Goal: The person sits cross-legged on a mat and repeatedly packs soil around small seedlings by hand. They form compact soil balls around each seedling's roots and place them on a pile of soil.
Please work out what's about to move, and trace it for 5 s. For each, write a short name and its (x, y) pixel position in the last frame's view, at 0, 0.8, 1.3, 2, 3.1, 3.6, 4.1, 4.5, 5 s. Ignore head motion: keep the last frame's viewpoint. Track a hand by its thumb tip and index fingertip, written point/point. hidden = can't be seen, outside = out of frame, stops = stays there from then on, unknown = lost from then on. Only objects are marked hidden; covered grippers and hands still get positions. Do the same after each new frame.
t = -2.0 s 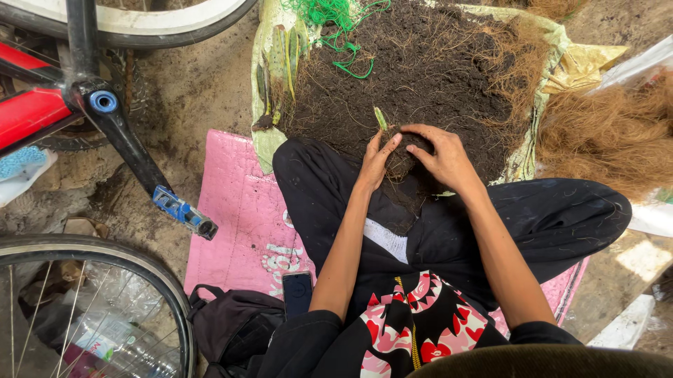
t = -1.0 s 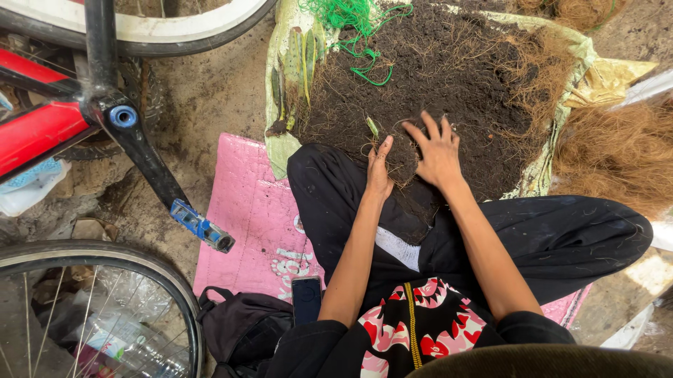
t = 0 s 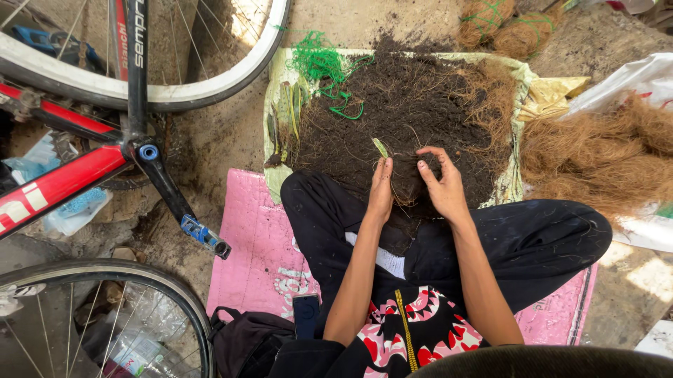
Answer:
seedling with soil ball: (404, 178) (437, 181) (447, 199) (417, 171) (364, 190) (368, 190) (372, 191) (382, 190) (399, 186)
left hand: (387, 162)/(383, 159) (463, 186)/(447, 166) (474, 192)/(465, 185) (435, 176)/(416, 160) (357, 177)/(360, 173) (359, 176)/(363, 171) (368, 179)/(367, 170) (370, 171)/(378, 170) (405, 178)/(398, 162)
right hand: (421, 164)/(421, 153) (460, 175)/(439, 159) (471, 181)/(439, 171) (451, 176)/(430, 157) (425, 175)/(432, 165) (413, 198)/(441, 181) (394, 198)/(396, 178) (412, 177)/(414, 170) (416, 181)/(413, 167)

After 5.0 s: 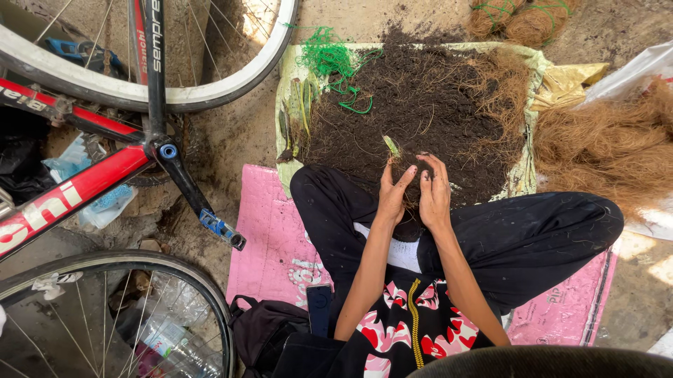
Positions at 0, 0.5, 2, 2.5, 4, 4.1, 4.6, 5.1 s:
seedling with soil ball: (407, 176) (412, 182) (428, 192) (371, 180) (415, 170) (417, 171) (420, 177) (435, 177)
left hand: (413, 169)/(406, 154) (411, 169)/(405, 157) (450, 186)/(436, 183) (377, 171)/(362, 162) (394, 160)/(398, 152) (404, 161)/(406, 150) (417, 167)/(412, 154) (450, 172)/(428, 151)
right hand: (423, 171)/(420, 157) (424, 172)/(419, 157) (452, 177)/(420, 179) (395, 184)/(414, 162) (432, 162)/(434, 147) (420, 171)/(425, 151) (442, 166)/(435, 151) (462, 168)/(444, 156)

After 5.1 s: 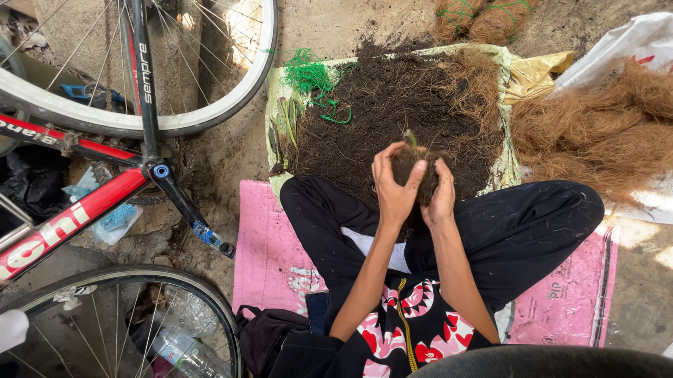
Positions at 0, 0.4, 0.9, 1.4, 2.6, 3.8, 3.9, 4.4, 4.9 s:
seedling with soil ball: (414, 172) (433, 190) (438, 187) (405, 173) (354, 190) (400, 178) (400, 176) (398, 176) (421, 169)
left hand: (423, 165)/(403, 148) (451, 180)/(443, 178) (451, 187)/(454, 164) (419, 170)/(405, 163) (330, 178)/(347, 166) (383, 163)/(384, 157) (386, 160)/(386, 154) (399, 166)/(390, 155) (413, 163)/(409, 152)
right hand: (441, 161)/(423, 152) (467, 176)/(443, 163) (471, 173)/(433, 169) (442, 169)/(417, 153) (384, 202)/(382, 181) (408, 169)/(410, 158) (395, 178)/(400, 163) (411, 167)/(405, 148) (439, 171)/(426, 155)

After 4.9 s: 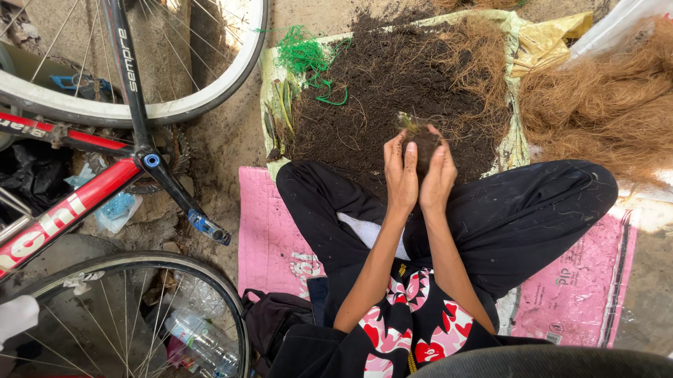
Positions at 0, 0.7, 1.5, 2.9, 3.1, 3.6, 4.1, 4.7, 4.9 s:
seedling with soil ball: (422, 148) (441, 158) (356, 166) (369, 148) (386, 150) (409, 151) (416, 151) stops
left hand: (412, 142)/(409, 129) (459, 155)/(448, 144) (339, 144)/(343, 150) (347, 138)/(372, 131) (369, 136)/(379, 132) (392, 134)/(410, 128) (400, 132)/(413, 123) (397, 129)/(422, 126) (408, 133)/(420, 127)
right hand: (440, 149)/(429, 133) (469, 151)/(441, 150) (412, 158)/(437, 134) (438, 124)/(424, 124) (432, 121)/(423, 122) (420, 124)/(418, 120) (432, 131)/(426, 131) (420, 133)/(419, 128) (413, 134)/(417, 126)

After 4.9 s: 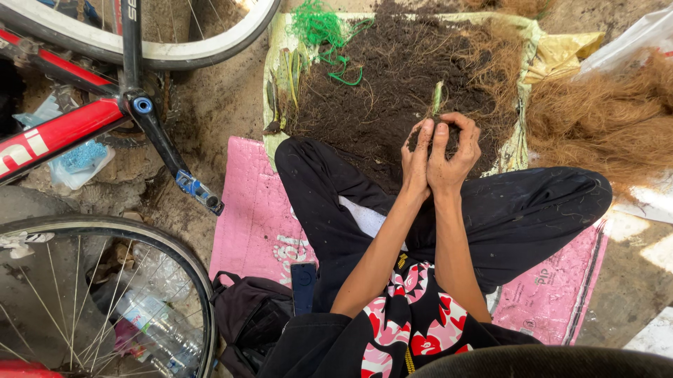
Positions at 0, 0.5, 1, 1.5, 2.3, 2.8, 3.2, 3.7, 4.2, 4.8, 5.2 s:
seedling with soil ball: (437, 141) (429, 140) (416, 138) (422, 133) (436, 145) (452, 155) (443, 166) (424, 161) (367, 157) (360, 158) (376, 159)
left hand: (427, 125)/(436, 123) (423, 131)/(423, 125) (394, 127)/(413, 124) (416, 132)/(405, 112) (460, 131)/(458, 130) (474, 150)/(462, 135) (464, 157)/(458, 149) (443, 149)/(439, 147) (369, 146)/(356, 138) (366, 155)/(352, 140) (365, 145)/(371, 140)
right hand: (441, 122)/(445, 116) (467, 115)/(451, 110) (413, 141)/(410, 122) (438, 135)/(437, 109) (460, 139)/(444, 133) (482, 148)/(439, 139) (462, 155)/(435, 151) (460, 147)/(425, 141) (402, 155)/(430, 133) (386, 167)/(384, 150) (420, 132)/(421, 134)

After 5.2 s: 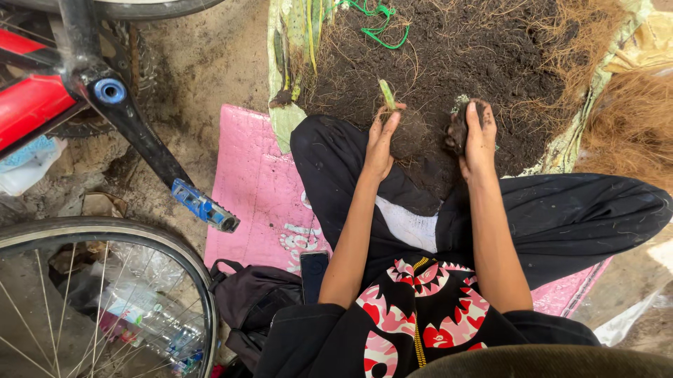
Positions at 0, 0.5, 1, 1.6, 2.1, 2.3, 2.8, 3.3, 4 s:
seedling with soil ball: (406, 133) (413, 128) (410, 130) (415, 127) (413, 132) (418, 130) (420, 131) (411, 133) (388, 139)
left hand: (396, 114)/(402, 106) (405, 112)/(401, 99) (410, 115)/(405, 98) (409, 115)/(393, 108) (409, 114)/(404, 100) (420, 122)/(399, 97) (400, 106)/(403, 93) (406, 109)/(415, 101) (379, 123)/(398, 121)
right hand: (469, 105)/(467, 106) (424, 108)/(426, 97) (413, 123)/(409, 106) (434, 90)/(447, 53) (434, 142)/(434, 115) (449, 147)/(452, 126) (427, 126)/(427, 106) (400, 136)/(407, 97) (382, 125)/(387, 94)

